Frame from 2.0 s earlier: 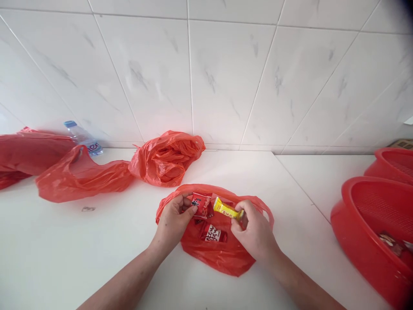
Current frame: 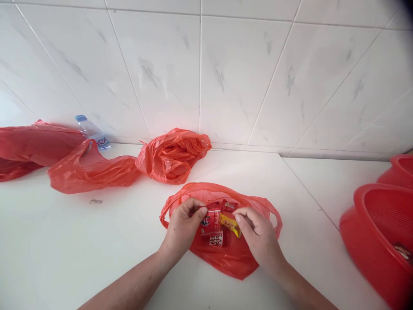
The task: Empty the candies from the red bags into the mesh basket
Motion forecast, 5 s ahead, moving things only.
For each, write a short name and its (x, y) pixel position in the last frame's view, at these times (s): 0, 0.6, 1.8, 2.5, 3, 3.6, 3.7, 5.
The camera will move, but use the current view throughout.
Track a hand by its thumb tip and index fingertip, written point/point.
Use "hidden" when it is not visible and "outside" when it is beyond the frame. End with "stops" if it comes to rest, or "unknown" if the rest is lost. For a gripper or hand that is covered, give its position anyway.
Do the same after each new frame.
yellow wrapped candy: (230, 224) (223, 219) (223, 219) (229, 211) (230, 222) stops
large red snack packet with black character: (210, 220) (205, 212) (215, 225) (214, 229) stops
red and white candy with black lettering: (216, 239) (216, 239) (236, 215) (210, 214) (208, 211) (208, 212) (209, 212) (218, 226)
left hand: (208, 207)/(206, 213) (201, 202)/(200, 203) (211, 217)/(216, 207) (203, 207)/(204, 214) (203, 204)/(204, 209) (203, 204)/(205, 210) (204, 205)/(205, 211) (215, 215)/(214, 219)
right hand: (237, 215)/(234, 221) (223, 246)/(215, 230) (234, 219)/(241, 221) (237, 216)/(235, 209) (239, 213)/(241, 215) (247, 215)/(244, 214) (247, 214)/(243, 213) (237, 218)/(234, 218)

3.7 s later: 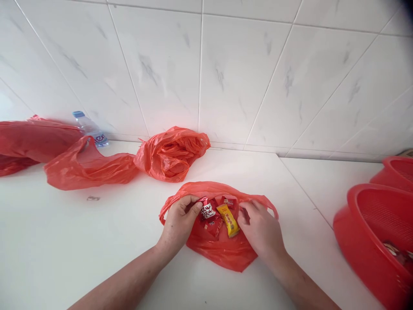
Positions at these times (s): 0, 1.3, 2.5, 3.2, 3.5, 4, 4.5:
large red snack packet with black character: (212, 226) (212, 226) (212, 220) (203, 205) (203, 207) (216, 214) (221, 220)
red and white candy with black lettering: (207, 209) (215, 223) (228, 232) (227, 220) (225, 230) (221, 235) (221, 235)
left hand: (202, 203)/(203, 208) (213, 213)/(212, 217) (213, 226)/(206, 219) (204, 207)/(203, 200) (206, 209)/(208, 199) (215, 221)/(218, 208) (207, 218)/(215, 222)
right hand: (244, 212)/(241, 211) (234, 216)/(231, 216) (236, 221)/(243, 232) (237, 213)/(242, 225) (237, 220)/(246, 227) (232, 218)/(237, 230) (241, 210)/(241, 229)

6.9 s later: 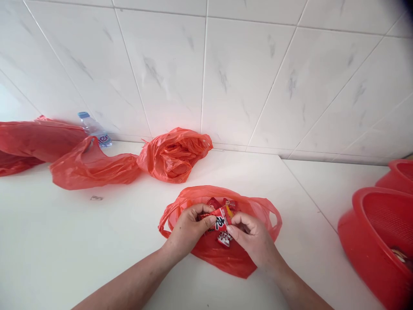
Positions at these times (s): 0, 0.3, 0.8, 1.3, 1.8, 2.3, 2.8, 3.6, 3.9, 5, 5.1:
large red snack packet with black character: (219, 220) (219, 221) (219, 222) (219, 220) (208, 210) (211, 211) (219, 225) (213, 226) stops
small red candy with white mark: hidden hidden hidden hidden hidden hidden hidden hidden (238, 210) (243, 217) (243, 216)
left hand: (217, 216)/(216, 217) (217, 215)/(217, 219) (216, 215)/(215, 223) (220, 221)/(220, 220) (207, 205)/(206, 211) (211, 209)/(212, 212) (212, 222)/(216, 215) (203, 215)/(205, 210) (205, 213)/(202, 214) (201, 209)/(206, 210) (201, 210)/(207, 210)
right hand: (228, 225)/(233, 232) (229, 226)/(235, 232) (228, 229)/(236, 235) (228, 226)/(235, 233) (235, 215)/(235, 220) (225, 233)/(228, 227) (240, 214)/(235, 213) (238, 210)/(230, 203) (238, 211)/(231, 205) (255, 221)/(238, 207) (254, 221)/(238, 206)

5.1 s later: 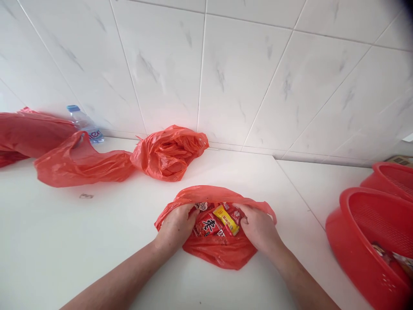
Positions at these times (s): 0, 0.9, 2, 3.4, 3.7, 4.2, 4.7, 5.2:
open red plastic bag of candies: (216, 226) (217, 226) (217, 224) (219, 215) stops
left hand: (196, 209)/(201, 209) (209, 229)/(214, 210) (198, 205)/(208, 197) (206, 242)/(216, 240) (206, 240)/(217, 240) (209, 240)/(219, 240) (231, 237)/(237, 233) (231, 243)/(226, 217)
right hand: (248, 219)/(233, 205) (244, 221)/(234, 214) (247, 205)/(239, 198) (253, 220)/(242, 217) (260, 214)/(247, 210) (260, 214)/(255, 223) (252, 199)/(255, 224) (242, 205)/(249, 231)

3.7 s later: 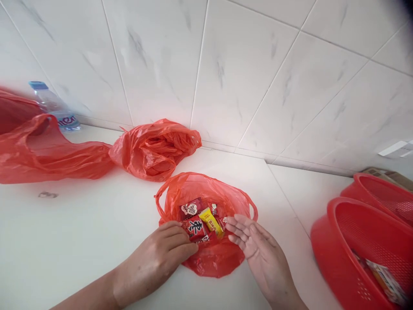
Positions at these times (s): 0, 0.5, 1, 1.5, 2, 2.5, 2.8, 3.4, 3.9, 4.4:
small red candy with white mark: (224, 222) (224, 222) (224, 222) (224, 222) (224, 222) (224, 222) (224, 222) (224, 222) (226, 214) (207, 237)
left hand: (190, 254)/(202, 253) (193, 254)/(205, 254) (219, 250)/(226, 246) (218, 257)/(214, 227) (224, 267)/(219, 234) (224, 259)/(219, 252) (217, 255)/(220, 251) (213, 267)/(217, 274) (210, 265)/(223, 263) (209, 234)/(204, 233)
right hand: (250, 224)/(237, 218) (251, 225)/(245, 234) (245, 209)/(246, 237) (233, 214)/(238, 244) (222, 225)/(226, 258) (217, 233)/(221, 266) (217, 237)/(222, 273) (229, 227)/(219, 216) (229, 216)/(229, 217) (209, 235)/(209, 241)

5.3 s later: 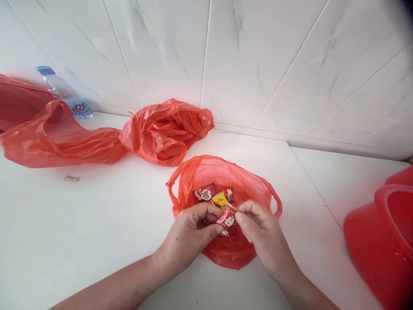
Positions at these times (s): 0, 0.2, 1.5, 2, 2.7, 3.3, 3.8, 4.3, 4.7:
small red candy with white mark: (227, 218) (227, 218) (226, 220) (240, 204) hidden hidden hidden hidden hidden
small dark red candy: (230, 195) (230, 195) (230, 195) (230, 195) (228, 190) (251, 196) (237, 208) stops
left hand: (227, 227)/(226, 218) (223, 223)/(227, 216) (210, 217)/(211, 229) (223, 235)/(221, 240) (226, 250)/(223, 253) (233, 265)/(234, 271) (241, 277)/(238, 281) (220, 232)/(228, 232) (219, 228)/(224, 228)
right hand: (236, 211)/(239, 222) (235, 210)/(233, 217) (225, 224)/(223, 220) (245, 206)/(249, 206) (225, 191)/(232, 195) (245, 201)/(250, 198) (245, 211)/(241, 202) (259, 213)/(248, 209) (253, 217)/(242, 200)

